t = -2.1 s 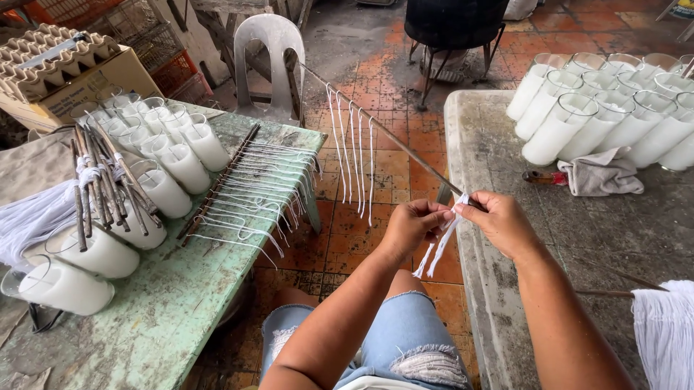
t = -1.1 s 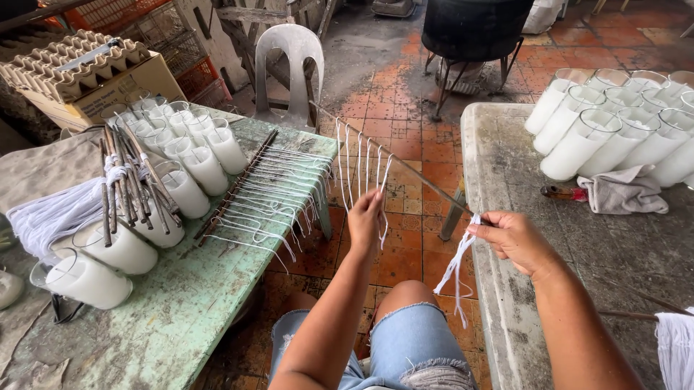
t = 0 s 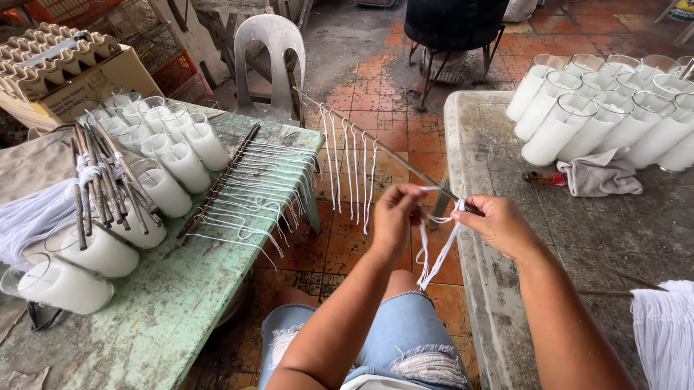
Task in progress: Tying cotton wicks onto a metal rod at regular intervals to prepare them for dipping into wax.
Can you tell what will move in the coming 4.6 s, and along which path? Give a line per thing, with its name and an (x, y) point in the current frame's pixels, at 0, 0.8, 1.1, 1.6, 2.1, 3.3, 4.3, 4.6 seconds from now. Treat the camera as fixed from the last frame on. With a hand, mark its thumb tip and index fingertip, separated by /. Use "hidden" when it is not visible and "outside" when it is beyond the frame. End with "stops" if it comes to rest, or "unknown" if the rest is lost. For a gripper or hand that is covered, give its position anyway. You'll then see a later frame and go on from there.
thin metal rod with hanging wicks: (388, 151) (398, 140) (399, 134) (397, 124) (391, 138) (396, 139) (394, 140) (394, 132)
small bunch of white cotton wicks: (446, 244) (451, 237) (449, 234) (439, 233) (448, 234) (447, 231) (436, 231) (432, 226)
left hand: (419, 190)/(420, 194) (367, 262)/(369, 259) (425, 221)/(423, 221) (449, 212)/(447, 212) (423, 184)/(424, 186) (393, 225)/(395, 229) (381, 266)/(383, 266) (404, 226)/(408, 234)
right hand: (452, 211)/(455, 215) (464, 213)/(466, 215) (463, 210)/(463, 213) (457, 204)/(458, 204) (451, 207)/(455, 210) (459, 207)/(460, 213) (462, 208)/(454, 212) (462, 198)/(449, 201)

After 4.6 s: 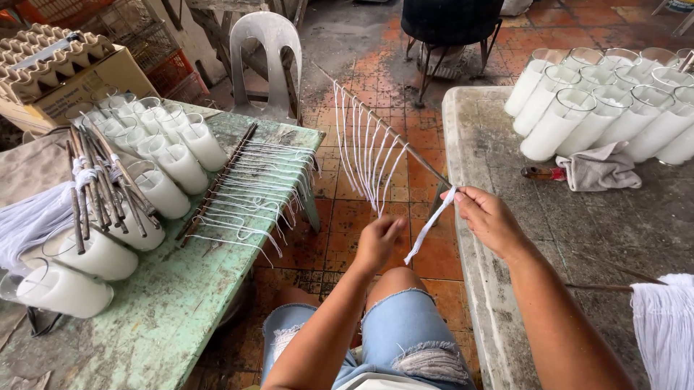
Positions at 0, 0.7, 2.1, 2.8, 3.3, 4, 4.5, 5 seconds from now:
thin metal rod with hanging wicks: (390, 130) (388, 122) (385, 109) (388, 117) (381, 112) (379, 110) (370, 123) (379, 103)
small bunch of white cotton wicks: (429, 224) (441, 206) (446, 200) (441, 204) (444, 200) (440, 211) (429, 214) (440, 211)
left hand: (402, 224)/(406, 232) (433, 201)/(434, 202) (438, 200)/(439, 202) (437, 195)/(437, 188) (439, 209)/(437, 204) (434, 204)/(432, 201) (428, 194)/(428, 195) (434, 200)/(433, 203)
right hand: (459, 195)/(446, 199) (445, 199)/(448, 205) (445, 197)/(449, 204) (449, 197)/(450, 204) (445, 199)/(446, 204) (462, 189)/(457, 204) (460, 198)/(448, 198) (445, 199)/(443, 199)

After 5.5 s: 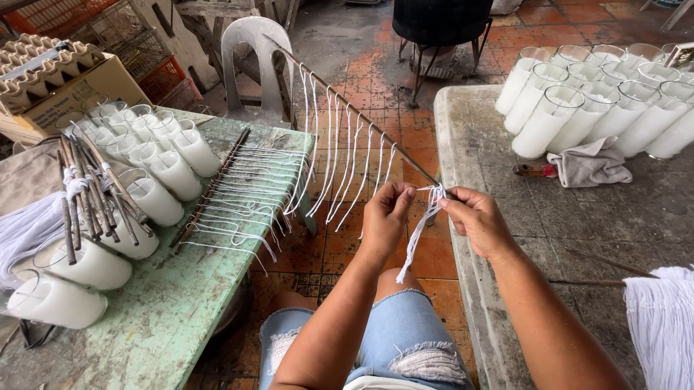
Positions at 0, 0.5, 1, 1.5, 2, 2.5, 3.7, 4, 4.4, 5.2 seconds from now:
thin metal rod with hanging wicks: (359, 114) (363, 104) (358, 116) (362, 114) (364, 132) (361, 142) (378, 105) (376, 102) (363, 136) (364, 125)
small bunch of white cotton wicks: (422, 224) (428, 211) (429, 206) (433, 219) (433, 220) (424, 230) (430, 223) (430, 227) (427, 231) (430, 233)
left hand: (412, 189)/(414, 193) (425, 204)/(425, 201) (411, 188)/(412, 193) (433, 204)/(436, 200) (421, 189)/(420, 188) (381, 176)/(380, 177) (444, 208)/(435, 198) (439, 207)/(430, 204) (418, 193)/(416, 196) (428, 213)/(426, 213)
right hand: (440, 200)/(437, 202) (436, 201)/(437, 200) (436, 202)/(438, 206) (437, 196)/(434, 195) (430, 202)/(431, 209) (431, 204)/(435, 213) (440, 196)/(444, 200) (436, 197)/(441, 201) (429, 211)/(433, 211) (439, 198)/(437, 204)

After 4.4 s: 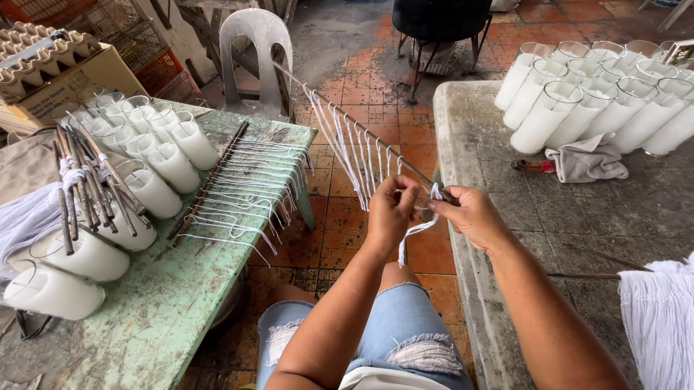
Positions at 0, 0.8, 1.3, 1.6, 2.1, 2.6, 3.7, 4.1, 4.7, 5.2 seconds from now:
thin metal rod with hanging wicks: (363, 128) (364, 118) (361, 121) (350, 138) (359, 135) (377, 123) (357, 109) (356, 104) (361, 115) (374, 86)
small bunch of white cotton wicks: (425, 223) (428, 225) (427, 221) (423, 229) (422, 226) (429, 219) (432, 199) (429, 223) (429, 217) (442, 216)
left hand: (417, 185)/(415, 188) (427, 206)/(425, 206) (432, 202)/(423, 188) (406, 183)/(407, 183) (389, 199)/(392, 197) (377, 217)/(383, 232) (436, 208)/(432, 206) (411, 188)/(413, 190) (387, 197)/(391, 197) (376, 232)/(378, 236)
right hand: (427, 204)/(432, 204) (438, 191)/(436, 197) (430, 193)/(429, 201) (422, 201)/(423, 209) (431, 196)/(426, 203) (445, 192)/(431, 190) (439, 197)/(441, 201) (441, 197)/(443, 202) (442, 193)/(435, 206) (452, 184)/(448, 196)

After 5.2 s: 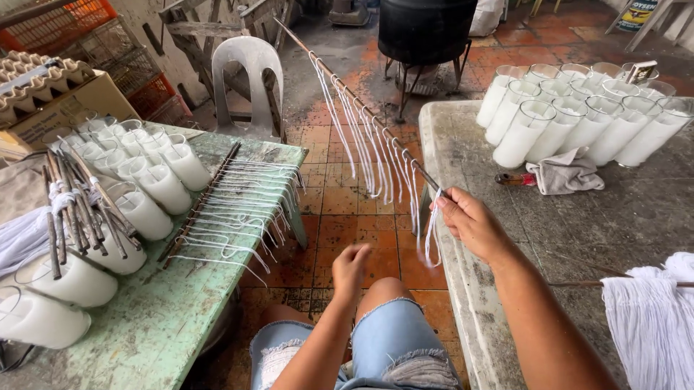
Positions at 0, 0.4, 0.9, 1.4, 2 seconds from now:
thin metal rod with hanging wicks: (363, 107) (350, 112) (348, 112) (358, 131) (358, 115)
small bunch of white cotton wicks: (432, 230) (418, 217) (412, 231) (416, 226) (422, 223)
left hand: (369, 247)/(371, 251) (421, 219)/(416, 217) (413, 214)/(409, 217) (388, 196)/(389, 202) (364, 254)/(365, 261)
right hand: (440, 198)/(437, 210) (427, 204)/(424, 215) (419, 211)/(421, 219) (426, 209)/(425, 219) (434, 202)/(438, 213)

